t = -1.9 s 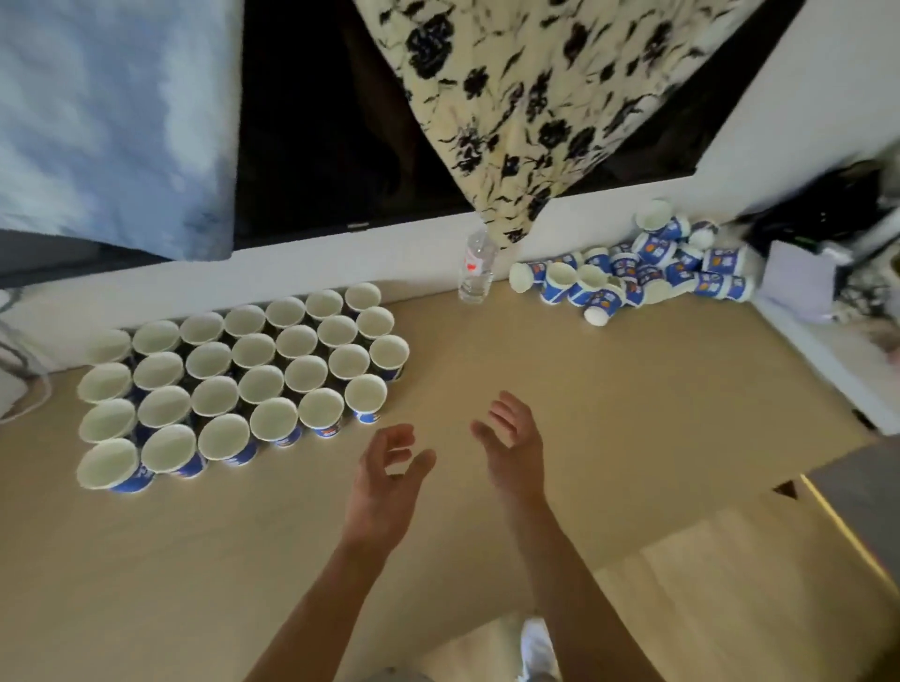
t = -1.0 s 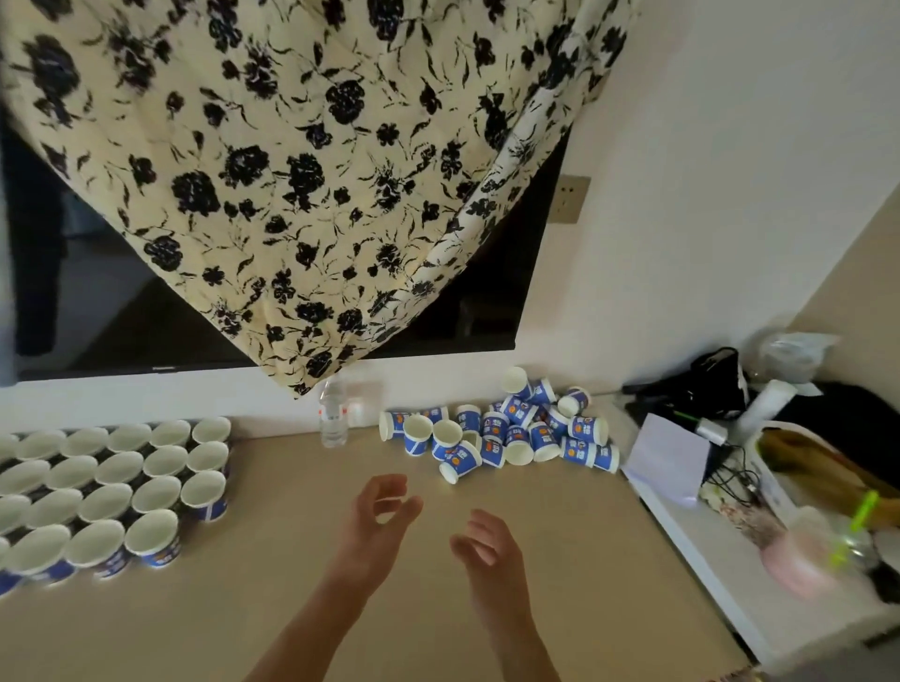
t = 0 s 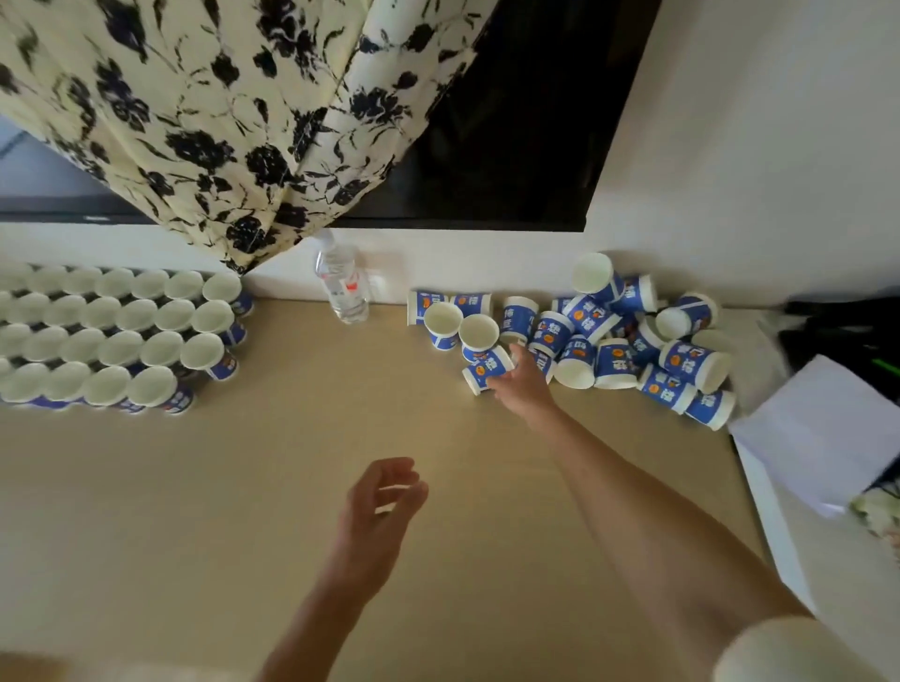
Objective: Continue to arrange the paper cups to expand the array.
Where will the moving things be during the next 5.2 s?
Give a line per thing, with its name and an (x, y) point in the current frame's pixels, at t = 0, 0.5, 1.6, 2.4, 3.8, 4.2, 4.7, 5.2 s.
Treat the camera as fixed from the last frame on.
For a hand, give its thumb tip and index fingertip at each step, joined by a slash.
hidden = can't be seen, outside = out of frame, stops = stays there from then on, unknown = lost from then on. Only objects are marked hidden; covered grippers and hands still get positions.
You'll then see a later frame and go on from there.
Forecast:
blue and white paper cup: (488, 370) (473, 391) (388, 495) (185, 548) (12, 451) (23, 436) outside outside
blue and white paper cup: (540, 363) (540, 363) (503, 389) (339, 497) (198, 397) stops
left hand: (427, 488)/(419, 470) (431, 482)/(421, 468) (418, 512)/(395, 496) (215, 589)/(164, 543) (16, 473)/(18, 436) (21, 458)/(32, 423) (2, 467)/(11, 433) outside
right hand: (486, 379)/(506, 348) (491, 389)/(493, 393) (510, 410)/(516, 362) (321, 525)/(348, 476) (192, 420)/(212, 390) (201, 416)/(220, 386) (212, 444)/(242, 414) (23, 458)/(56, 424)

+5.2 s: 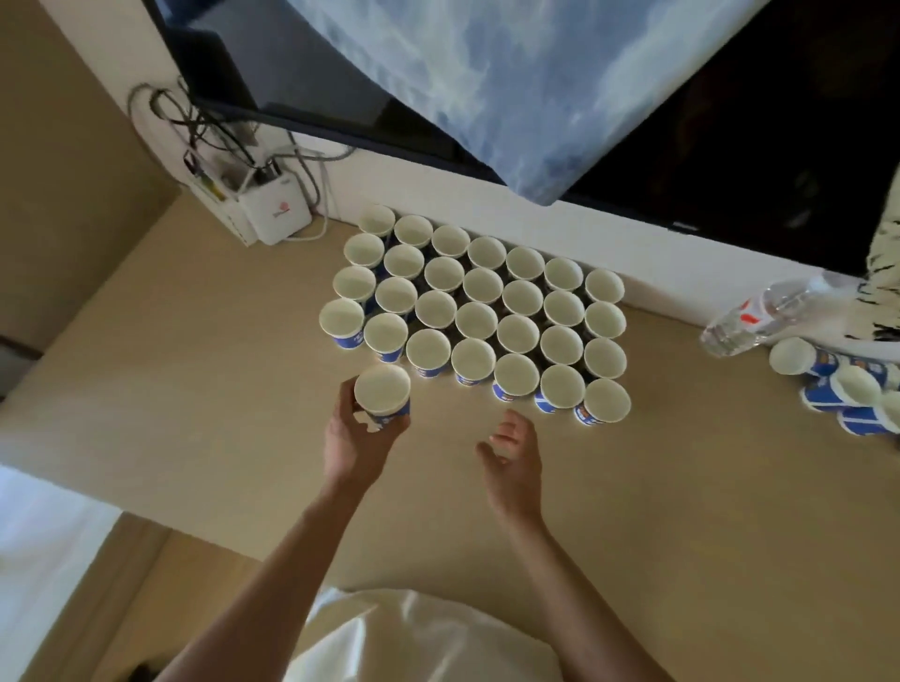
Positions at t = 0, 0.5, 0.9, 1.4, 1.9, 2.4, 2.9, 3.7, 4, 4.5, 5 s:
blue and white paper cup: (384, 395) (326, 374) (329, 363) stops
left hand: (411, 416)/(375, 383) (346, 398)/(318, 362) (347, 386)/(320, 355) (347, 382)/(323, 353) (352, 409)/(308, 382) (468, 411)/(446, 383) (811, 622)/(783, 565) outside outside outside outside
right hand: (478, 445)/(503, 414) (410, 435)/(433, 407) (411, 436)/(434, 408) (413, 439)/(436, 412) (432, 449)/(455, 427) (537, 461)/(569, 445) (863, 681)/outside outside outside outside outside

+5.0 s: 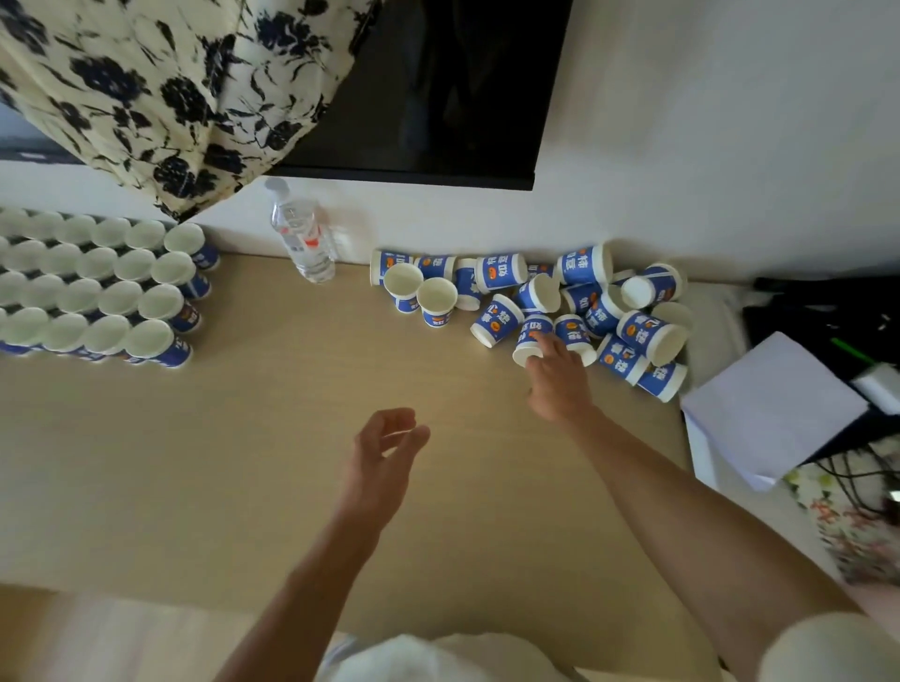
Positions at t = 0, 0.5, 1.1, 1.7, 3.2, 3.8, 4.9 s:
blue and white paper cup: (533, 339) (523, 380) (513, 409) (454, 418) outside outside outside
blue and white paper cup: (651, 336) (651, 336) (647, 336) (640, 327) outside outside outside
left hand: (425, 428)/(420, 417) (477, 439)/(456, 401) (520, 446)/(501, 397) (480, 460)/(443, 418) outside outside outside
right hand: (537, 387)/(535, 365) (540, 379)/(544, 362) (629, 353)/(671, 329) (622, 338)/(672, 321) outside outside outside

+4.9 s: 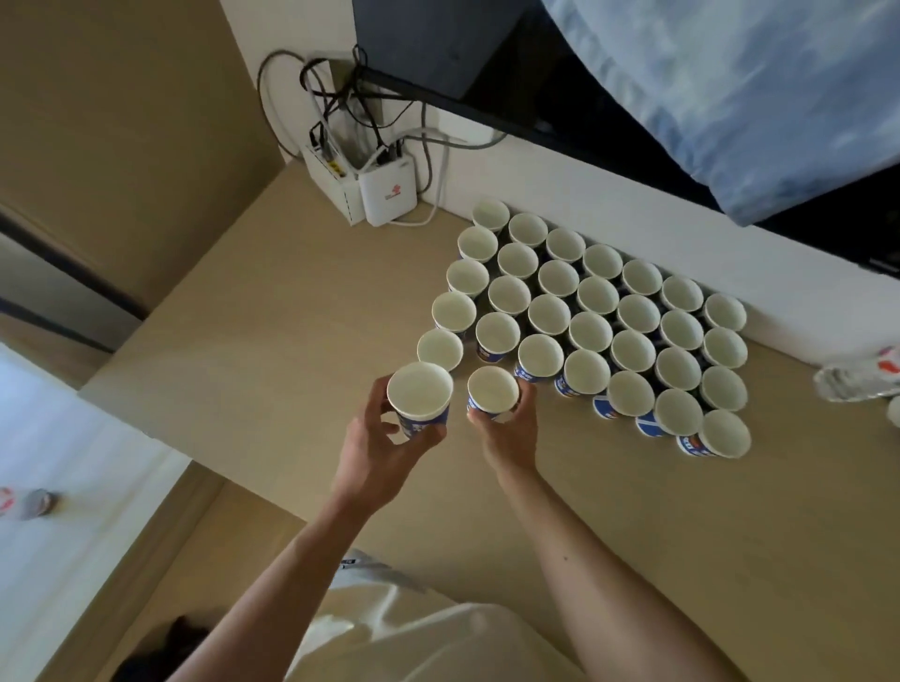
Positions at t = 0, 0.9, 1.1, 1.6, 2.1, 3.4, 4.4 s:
blue and white paper cup: (420, 398) (402, 398) (430, 403) (527, 411) (525, 402) stops
blue and white paper cup: (492, 394) (483, 374) stops
left hand: (442, 428)/(414, 381) (418, 429)/(399, 382) (445, 436)/(426, 385) (509, 445)/(499, 388) (462, 431)/(452, 402) (741, 471)/(740, 434) unknown
right hand: (472, 411)/(503, 382) (472, 404)/(502, 379) (490, 434)/(520, 411) (498, 437)/(533, 402) (504, 418)/(532, 396) (751, 491)/(823, 484) outside

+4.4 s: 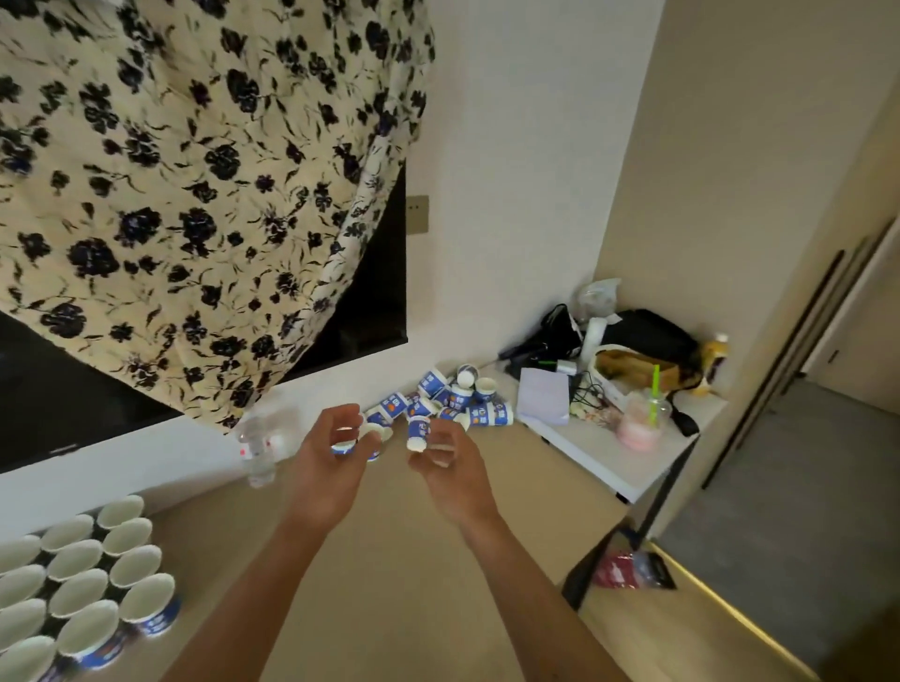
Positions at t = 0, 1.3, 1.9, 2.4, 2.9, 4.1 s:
blue and white paper cup: (370, 440) (370, 440) (372, 440) (381, 451) (410, 456) (367, 501)
blue and white paper cup: (343, 445) (343, 445) (343, 445) (343, 445) (343, 445) (363, 453)
left hand: (380, 430)/(361, 410) (413, 450)/(404, 438) (417, 464)/(407, 458) (417, 465)/(406, 458) (435, 450)/(404, 441) (390, 484)/(361, 479)
right hand: (409, 457)/(424, 428) (399, 452)/(396, 435) (388, 448)/(383, 438) (402, 447)/(396, 441) (430, 443)/(427, 439) (362, 468)/(366, 439)

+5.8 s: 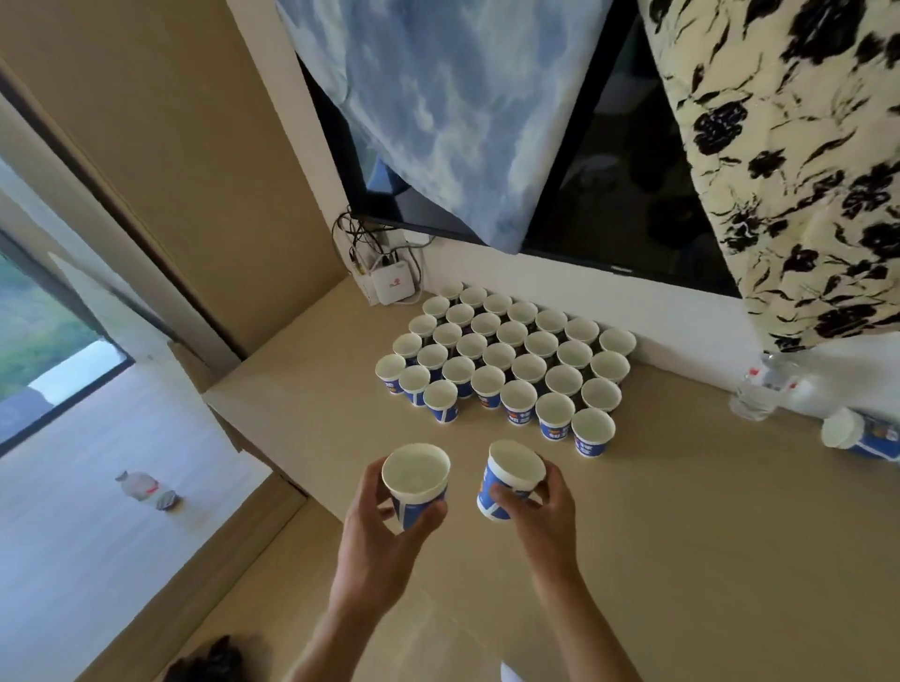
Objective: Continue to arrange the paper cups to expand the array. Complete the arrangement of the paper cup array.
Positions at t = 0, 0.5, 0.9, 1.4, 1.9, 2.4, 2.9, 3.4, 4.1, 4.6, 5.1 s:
blue and white paper cup: (416, 484) (442, 392) (408, 367) (376, 348) (378, 338) (390, 346) (458, 369) (492, 412) (492, 405) (492, 405) hidden
blue and white paper cup: (509, 480) (502, 446) (470, 421) (460, 405) (460, 400) (462, 394) (462, 394) (462, 394) (462, 394) (462, 394) hidden
left hand: (445, 508)/(414, 461) (458, 422)/(445, 395) (430, 407)/(426, 377) (401, 383)/(398, 358) (401, 373)/(399, 349) (411, 383)/(410, 359) (473, 412)/(482, 378) (447, 396)/(448, 375) (442, 393)/(443, 373) (475, 382)/(492, 365) (631, 351)/(643, 316)
right hand: (493, 494)/(515, 457) (483, 462)/(513, 441) (457, 442)/(485, 420) (454, 429)/(477, 408) (458, 429)/(482, 397) (476, 445)/(503, 429) (454, 414)/(485, 387) (485, 447)/(513, 427) (495, 458)/(520, 434) (522, 442)/(560, 424) (671, 375)/(733, 362)

